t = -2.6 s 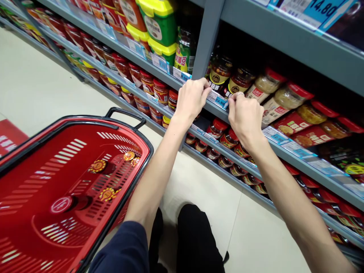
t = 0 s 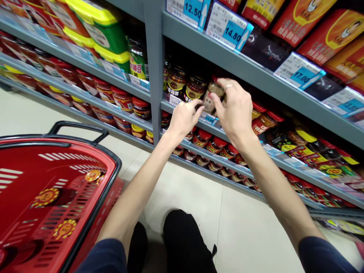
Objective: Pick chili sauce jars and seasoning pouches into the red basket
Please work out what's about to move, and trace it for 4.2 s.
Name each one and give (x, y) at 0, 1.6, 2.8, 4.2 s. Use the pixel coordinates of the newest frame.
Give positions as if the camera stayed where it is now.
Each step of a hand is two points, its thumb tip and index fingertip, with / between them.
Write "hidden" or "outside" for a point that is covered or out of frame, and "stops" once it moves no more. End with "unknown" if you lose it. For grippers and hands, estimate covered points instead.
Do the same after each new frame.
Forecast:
red-lidded chili sauce jar with yellow label: (10, 254) (10, 254) hidden (223, 209)
right hand: (211, 96)/(213, 88) outside outside outside

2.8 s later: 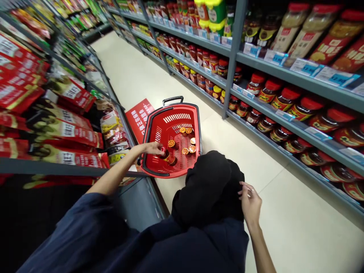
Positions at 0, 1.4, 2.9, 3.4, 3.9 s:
red-lidded chili sauce jar with yellow label: hidden (260, 138) (322, 192) (316, 182) (311, 184)
right hand: (244, 186)/(241, 183) (335, 238)/(318, 202) (249, 217)/(256, 209) (250, 215)/(257, 209) (263, 220)/(264, 211)

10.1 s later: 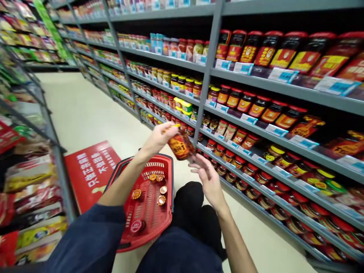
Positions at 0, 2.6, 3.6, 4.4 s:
chili sauce jar with red-yellow patterned lid: hidden (164, 166) (230, 255) (264, 229)
right hand: (198, 169)/(196, 158) (166, 181)/(170, 157) (240, 265)/(240, 243) (273, 238)/(277, 215)

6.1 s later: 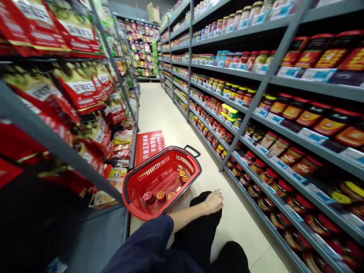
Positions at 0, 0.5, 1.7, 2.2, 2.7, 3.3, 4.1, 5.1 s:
left hand: (227, 208)/(226, 202) (222, 201)/(222, 199) outside outside outside outside outside outside

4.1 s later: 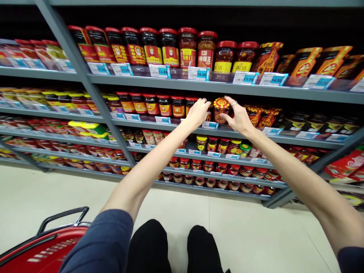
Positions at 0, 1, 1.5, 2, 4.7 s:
left hand: (208, 112)/(212, 105) (213, 109)/(213, 103) (221, 112)/(222, 105) (211, 111)/(211, 103) unknown
right hand: (221, 114)/(224, 95) (233, 109)/(228, 104) (235, 116)/(232, 105) (224, 114)/(224, 103) unknown

